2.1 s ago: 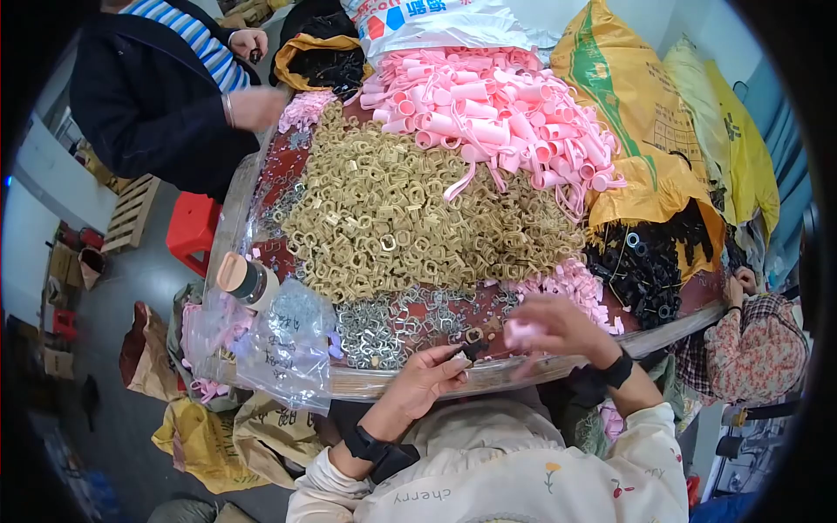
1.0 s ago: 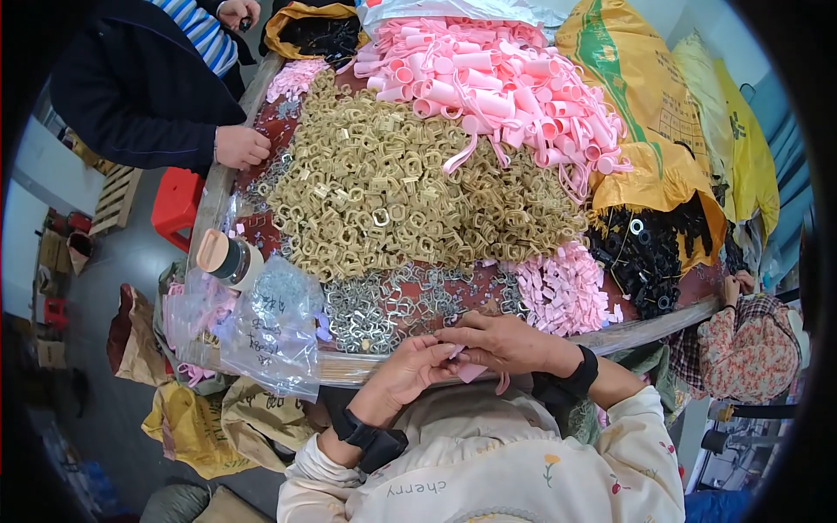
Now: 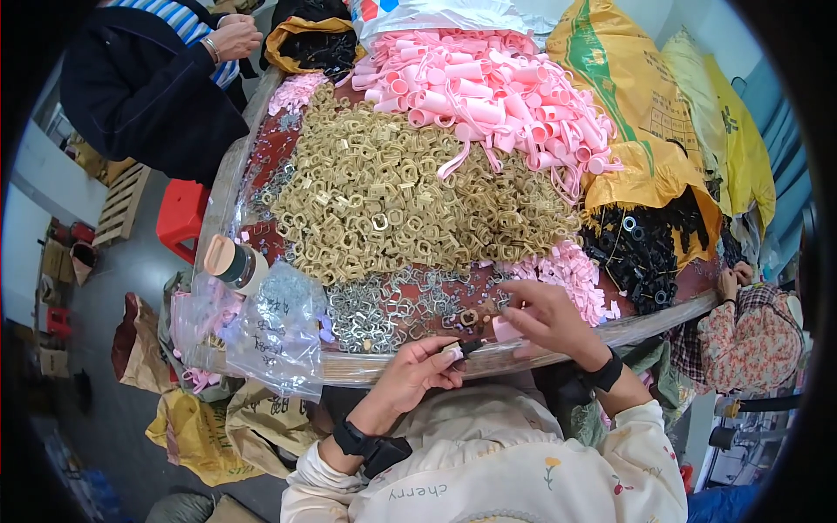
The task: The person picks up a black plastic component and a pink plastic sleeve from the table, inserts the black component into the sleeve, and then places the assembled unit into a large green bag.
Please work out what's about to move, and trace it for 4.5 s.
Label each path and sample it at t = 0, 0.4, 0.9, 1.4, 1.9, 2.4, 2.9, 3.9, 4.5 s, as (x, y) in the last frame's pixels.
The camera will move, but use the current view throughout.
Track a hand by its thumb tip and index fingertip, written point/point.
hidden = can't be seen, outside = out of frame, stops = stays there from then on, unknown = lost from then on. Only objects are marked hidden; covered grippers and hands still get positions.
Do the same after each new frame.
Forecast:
pink plastic sleeve: (509, 328) (498, 344) (487, 355) (484, 354) (489, 353) (480, 349) (497, 376) stops
left hand: (451, 353)/(461, 344) (460, 356)/(469, 347) (466, 360)/(474, 345) (464, 359)/(472, 345) (472, 361)/(479, 345) (469, 352)/(472, 334) (475, 363)/(473, 326) (482, 321)/(491, 285) (496, 337)/(499, 279)
right hand: (508, 316)/(503, 290) (489, 343)/(487, 321) (495, 342)/(493, 332) (499, 341)/(494, 332) (497, 332)/(490, 324) (494, 335)/(485, 326) (503, 417)/(461, 356) (472, 407)/(467, 352) (467, 410)/(461, 366)

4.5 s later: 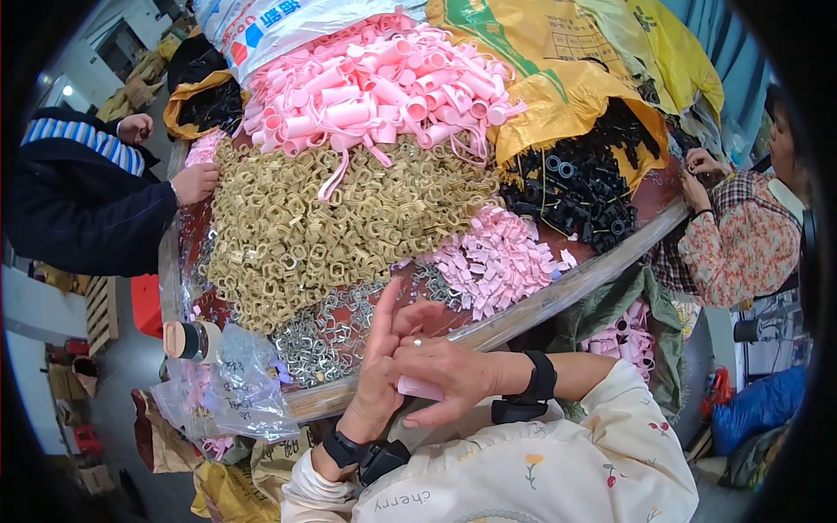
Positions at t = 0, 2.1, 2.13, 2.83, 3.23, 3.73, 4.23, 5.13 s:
black plastic component: hidden (349, 346) (349, 346) (345, 339) (341, 332) (334, 328) (354, 338) (356, 336)
left hand: (392, 353)/(404, 282) (368, 344)/(365, 340) (369, 343)/(366, 339) (366, 336)/(361, 332) (360, 331)/(354, 324) (349, 318)/(344, 311) (371, 326)/(368, 326) (374, 325)/(374, 325)
right hand: (412, 420)/(390, 380) (400, 304)/(391, 297) (399, 304)/(389, 297) (382, 297)/(377, 289) (368, 296)/(368, 287) (358, 312)/(367, 320) (376, 321)/(378, 327) (380, 321)/(382, 321)

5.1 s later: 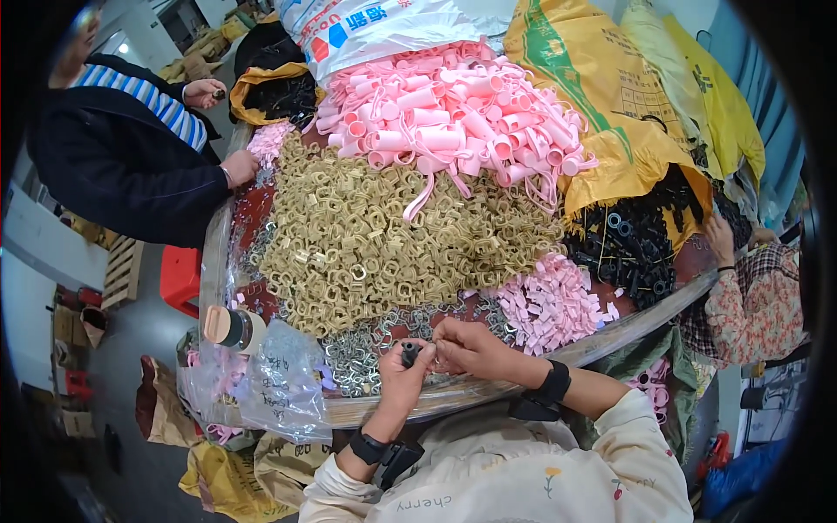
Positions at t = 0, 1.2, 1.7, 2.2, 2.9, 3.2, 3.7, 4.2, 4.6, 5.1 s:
black plastic component: (409, 354) (415, 357) (412, 354) (413, 354) (414, 358) (409, 354) (433, 352) (436, 365) (438, 369) (425, 373)
left hand: (430, 347)/(429, 346) (437, 351)/(435, 347) (434, 350)/(432, 348) (429, 352)/(432, 353) (433, 355)/(434, 358) (427, 350)/(429, 350) (422, 358)/(434, 338) (424, 368)/(440, 352) (430, 377)/(444, 359) (419, 383)/(435, 365)
right hand: (439, 345)/(439, 345) (444, 346)/(446, 354) (442, 350)/(443, 356) (443, 358)/(445, 352) (442, 362)/(445, 365) (443, 361)/(447, 357) (450, 370)/(453, 363) (452, 381)/(458, 374) (447, 386)/(453, 376) (433, 379)/(438, 373)

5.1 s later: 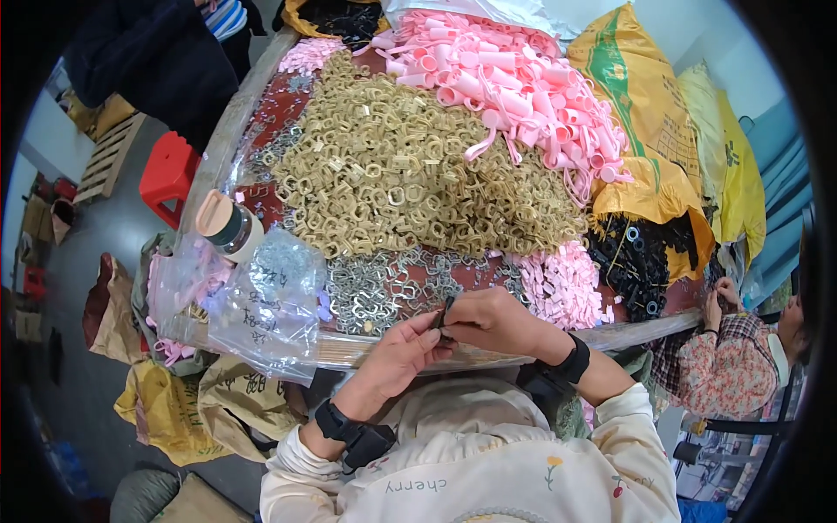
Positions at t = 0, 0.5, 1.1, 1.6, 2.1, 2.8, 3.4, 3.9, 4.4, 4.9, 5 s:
black plastic component: (445, 322) (401, 316) (382, 306) (396, 294) (407, 294) (399, 290) (371, 290) (390, 295) (400, 300) stops
left hand: (437, 331)/(453, 316) (389, 329)/(404, 314) (370, 322)/(382, 311) (383, 310)/(394, 299) (398, 310)/(407, 296) (390, 305)/(402, 289) (361, 305)/(369, 292) (379, 309)/(385, 296) (392, 315)/(401, 299) stops
right hand: (454, 329)/(459, 324) (397, 282)/(393, 275) (405, 282)/(407, 276) (420, 296)/(421, 303) (430, 305)/(433, 308) (432, 312)/(429, 297) (417, 307)/(417, 298) (421, 303)/(425, 293) (426, 293)/(428, 300) (425, 301)/(426, 304) (428, 300)/(427, 303)

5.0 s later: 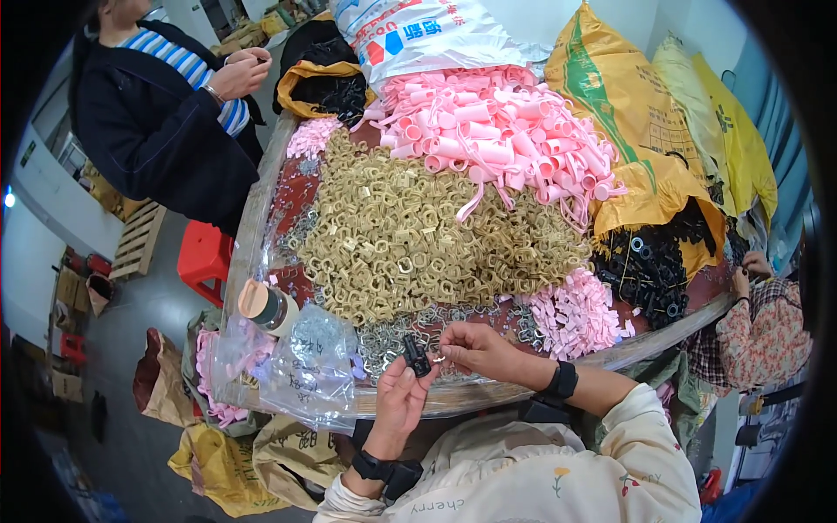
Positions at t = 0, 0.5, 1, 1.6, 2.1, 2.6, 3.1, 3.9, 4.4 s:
black plastic component: (416, 356) (431, 361) (446, 359) (454, 362) (448, 358) (454, 342) (455, 350) (465, 353) (469, 353)
tan plastic ring: hidden hidden hidden hidden hidden (472, 340) (475, 351) (477, 361) (471, 368)
left hand: (411, 370)/(419, 354) (421, 374)/(432, 357) (434, 374)/(447, 357) (442, 376)/(456, 365) (439, 369)/(451, 361) (446, 356)/(457, 347) (446, 365)/(458, 351) (458, 366)/(466, 352) (462, 368)/(472, 360)
right hand: (443, 350)/(443, 352) (450, 354)/(450, 358) (460, 362)/(462, 356) (467, 373)/(470, 368) (483, 324)/(487, 314) (482, 331)/(479, 337) (489, 349)/(487, 357) (488, 359)/(487, 356) (509, 353)/(514, 340)

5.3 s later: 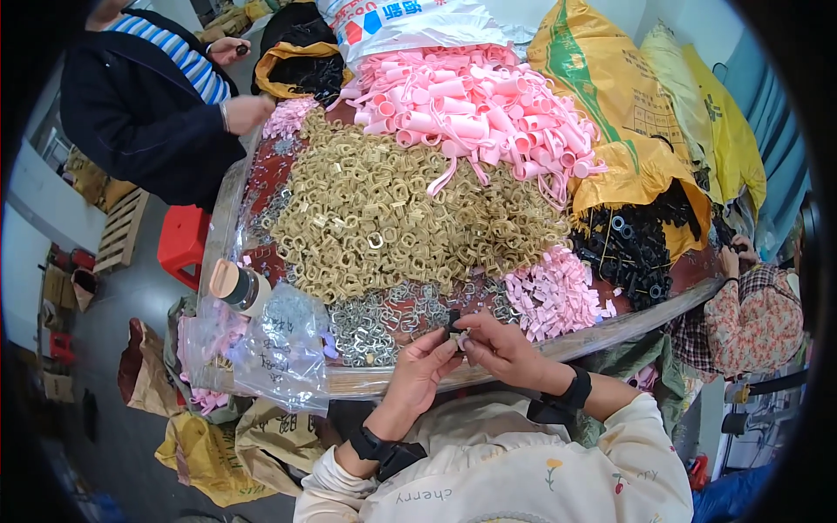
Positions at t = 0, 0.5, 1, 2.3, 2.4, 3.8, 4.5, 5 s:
black plastic component: (454, 326) (463, 332) (449, 332) (471, 359) (471, 359) (464, 358) (471, 350) (475, 344)
tan plastic ring: (456, 339) (448, 340) (440, 342) (455, 362) (455, 362) (461, 359) (460, 352) (460, 347)
pink plastic sleeve: hidden hidden hidden (495, 349) (494, 349) (494, 356) (503, 339) (509, 328)
left hand: (447, 341)/(455, 330) (450, 344)/(464, 338) (433, 341)/(446, 330) (456, 363)/(461, 348) (457, 363)/(462, 348) (466, 359)/(472, 347) (460, 341)/(468, 335) (458, 347)/(463, 332)
right hand: (467, 344)/(461, 330) (465, 355)/(463, 336) (532, 181)/(531, 162) (485, 356)/(482, 342) (484, 355)/(482, 343) (496, 347)/(493, 340) (471, 355)/(461, 329) (516, 307)/(508, 292)

